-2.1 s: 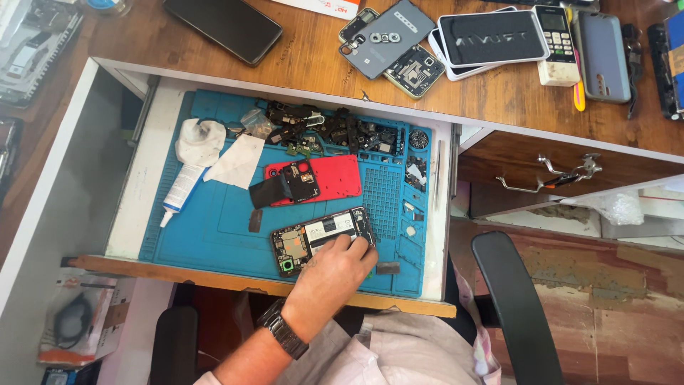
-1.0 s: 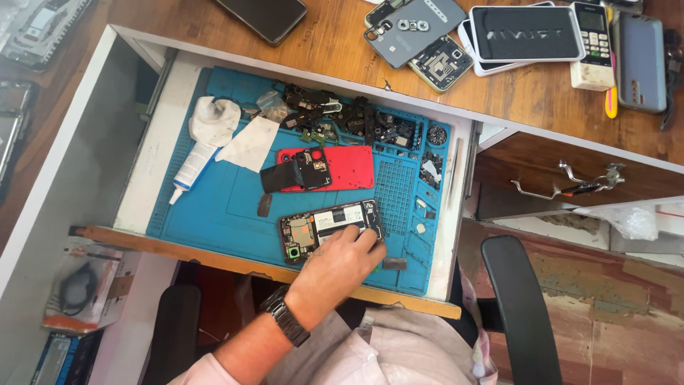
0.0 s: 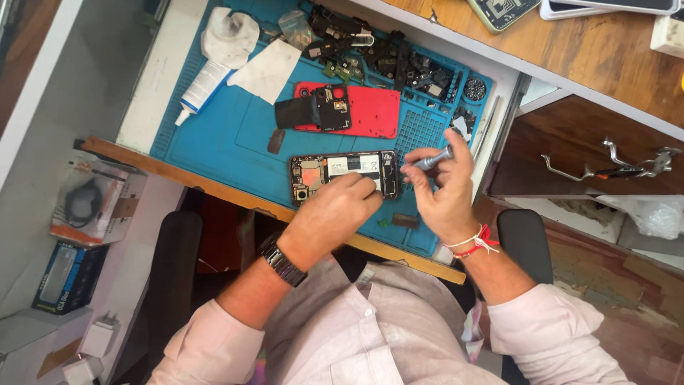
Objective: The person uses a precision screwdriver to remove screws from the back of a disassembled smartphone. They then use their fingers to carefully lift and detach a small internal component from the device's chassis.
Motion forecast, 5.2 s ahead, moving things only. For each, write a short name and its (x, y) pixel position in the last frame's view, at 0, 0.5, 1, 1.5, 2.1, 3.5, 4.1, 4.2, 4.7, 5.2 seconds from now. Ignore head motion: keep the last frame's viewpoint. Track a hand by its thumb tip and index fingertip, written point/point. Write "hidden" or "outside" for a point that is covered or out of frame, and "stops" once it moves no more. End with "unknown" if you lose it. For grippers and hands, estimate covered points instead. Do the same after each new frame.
silver-blue precision screwdriver: (430, 161) (421, 162) (412, 167) (392, 187) (395, 183) (390, 181) (393, 180) (395, 180) stops
left hand: (364, 211)/(369, 208) (364, 206)/(367, 204) (364, 207)/(367, 205) (367, 206)/(372, 200) (364, 207)/(371, 201) (363, 206)/(370, 199) (364, 203)/(371, 198) (364, 202)/(370, 196) (368, 201)/(369, 197) (375, 202)/(371, 196)
right hand: (410, 170)/(447, 132) (403, 171)/(440, 137) (395, 176)/(422, 144) (376, 191)/(391, 177) (377, 191)/(396, 172) (382, 189)/(396, 173) (395, 185)/(398, 169) (393, 185)/(400, 169) (394, 178)/(405, 163) (401, 176)/(406, 162)

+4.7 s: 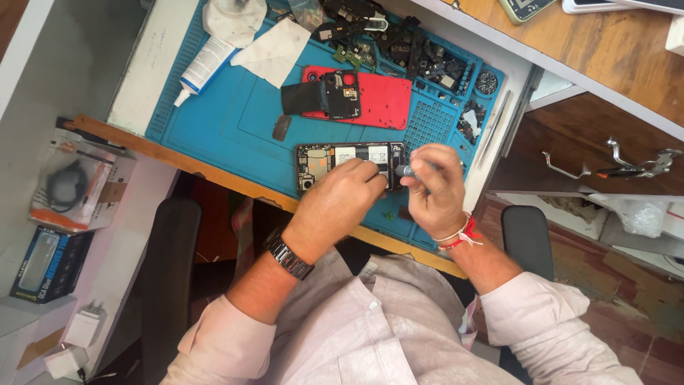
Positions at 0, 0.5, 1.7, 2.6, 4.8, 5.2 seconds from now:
left hand: (374, 195)/(376, 191) (382, 196)/(378, 190) (383, 196)/(377, 188) (384, 174)/(386, 170) (333, 141)/(341, 134) (327, 123)/(338, 113)
right hand: (401, 172)/(416, 157) (408, 170)/(417, 156) (409, 174)/(420, 151) (420, 172)/(430, 142) unknown

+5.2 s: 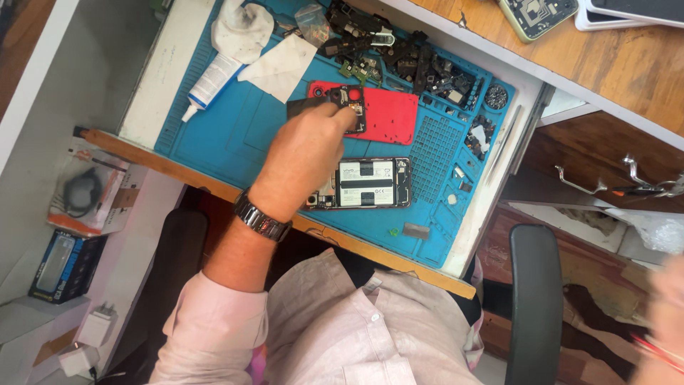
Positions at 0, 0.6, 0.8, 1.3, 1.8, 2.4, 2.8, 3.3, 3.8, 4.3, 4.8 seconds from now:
silver-blue precision screwdriver: hidden (548, 120) (543, 113) (513, 140) stops
silver-blue precision screwdriver: hidden (524, 143) (521, 128) (540, 142) (448, 136) (426, 144) (412, 160) (416, 153) (407, 152) (413, 142) (405, 151)
left hand: (334, 134)/(344, 125) (283, 141)/(281, 133) (287, 138)/(282, 133) (288, 140)/(287, 135) (301, 129)/(303, 121) (355, 98)/(361, 89) (354, 140)/(350, 136) (352, 162)/(346, 155) (360, 157)/(352, 152) (371, 153)/(391, 137) (377, 155)/(391, 149)

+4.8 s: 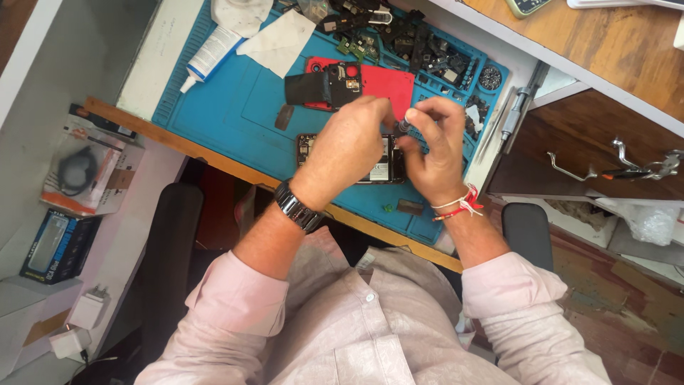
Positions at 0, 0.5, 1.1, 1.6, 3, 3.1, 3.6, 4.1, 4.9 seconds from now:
silver-blue precision screwdriver: (404, 125) (413, 117) (421, 114) (437, 114) (417, 125) (413, 123) (417, 121) (420, 120) (450, 117)
left hand: (375, 129)/(390, 123) (374, 123)/(393, 111) (386, 139)/(386, 135) (392, 130)/(388, 126) (367, 103)/(380, 97) (375, 117)/(402, 99) (381, 115)/(396, 117) (393, 134)/(389, 129) (400, 139)/(398, 127)
right hand: (409, 128)/(410, 111) (417, 122)/(421, 101) (407, 132)/(451, 89) (421, 129)/(472, 91) (409, 134)/(425, 110) (423, 125)/(425, 103) (423, 125)/(433, 101) (429, 124)/(433, 101) (434, 127)/(486, 100)

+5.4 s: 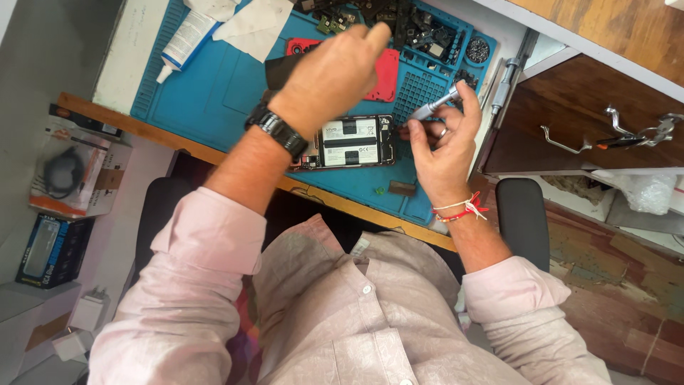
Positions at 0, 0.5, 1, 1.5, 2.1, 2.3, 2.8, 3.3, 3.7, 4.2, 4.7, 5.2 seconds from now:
silver-blue precision screwdriver: (429, 109) (412, 122) (404, 106) (405, 108) (406, 111) (409, 106) (425, 107) (423, 115) (401, 133) (400, 124) (405, 121) (407, 118)
left hand: (365, 65)/(371, 48) (372, 79)/(364, 73) (374, 113)/(401, 97) (365, 112)/(389, 97) (369, 111)/(389, 106) (374, 117)/(381, 114) (387, 129)/(382, 122) (353, 75)/(345, 70) (351, 89)/(359, 82) (367, 110)/(398, 98) (371, 115)/(397, 100) (365, 118)/(377, 118)
right hand: (414, 126)/(462, 85) (390, 131)/(417, 112) (405, 109)/(415, 87) (400, 117)/(411, 93) (416, 113)/(416, 92) (409, 118)/(421, 90) (412, 122)/(458, 83) (409, 132)/(454, 91) (393, 146)/(409, 121) (398, 132)/(407, 108) (413, 128)/(412, 107) (412, 127)/(415, 101)

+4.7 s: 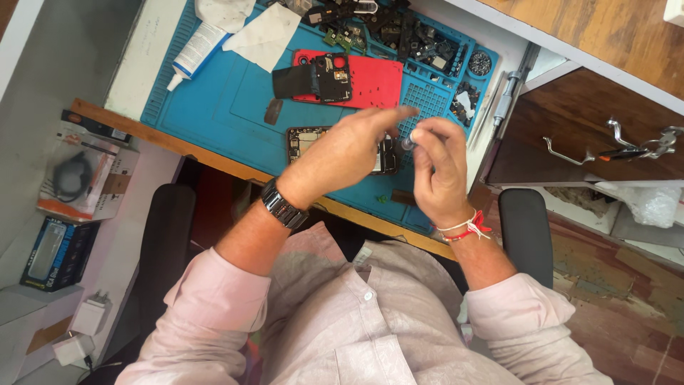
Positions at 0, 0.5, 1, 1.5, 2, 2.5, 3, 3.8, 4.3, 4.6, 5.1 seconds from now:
silver-blue precision screwdriver: (408, 142) (410, 139) (411, 140) (427, 132) (430, 146) (430, 144) (427, 147) (413, 162) (401, 175) (401, 173) (403, 165)
left hand: (374, 136)/(401, 122) (368, 139)/(381, 139) (381, 144)/(379, 144) (387, 159)/(384, 151) (390, 145)/(385, 137) (365, 128)/(371, 118) (367, 135)/(375, 130) (353, 84)/(356, 85) (355, 78)/(363, 79) (349, 60)/(364, 62) (393, 164)/(411, 148)
right hand: (416, 148)/(416, 130) (416, 148)/(419, 124) (414, 149)/(422, 122) (412, 150)/(461, 109) (415, 164)/(461, 121) (415, 161)/(460, 117) (412, 165)/(454, 122) (402, 179)/(437, 146) (392, 186)/(408, 170) (399, 178)/(412, 163) (405, 172)/(406, 161)

